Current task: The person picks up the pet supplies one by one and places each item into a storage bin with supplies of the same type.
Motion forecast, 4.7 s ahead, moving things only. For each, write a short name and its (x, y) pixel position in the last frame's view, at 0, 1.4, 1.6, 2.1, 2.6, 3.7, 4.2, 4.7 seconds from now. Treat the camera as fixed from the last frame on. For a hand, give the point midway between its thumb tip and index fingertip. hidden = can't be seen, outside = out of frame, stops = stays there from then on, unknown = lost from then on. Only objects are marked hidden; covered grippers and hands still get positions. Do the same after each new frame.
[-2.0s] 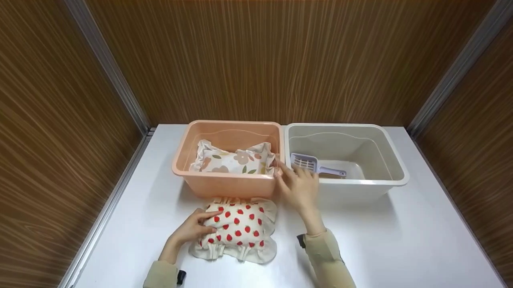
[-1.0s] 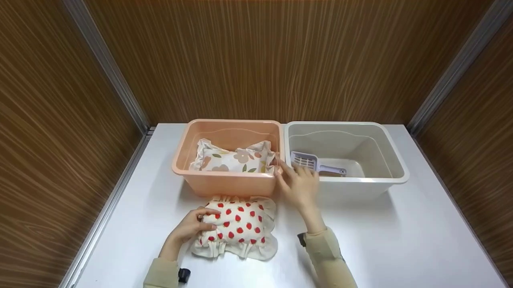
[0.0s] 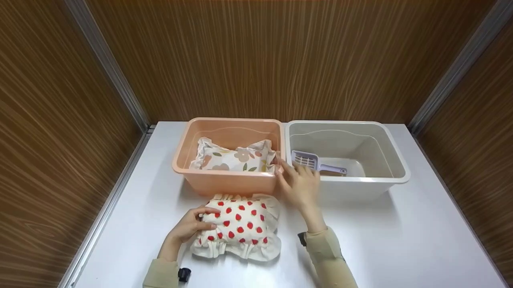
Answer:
strawberry-print ruffled pillow: (237, 223) (236, 219) (235, 219) (232, 216) (227, 210) (224, 195) (225, 185) (223, 177)
left hand: (223, 219) (218, 214) (218, 213) (215, 211) (208, 208) (204, 195) (205, 186) (202, 175)

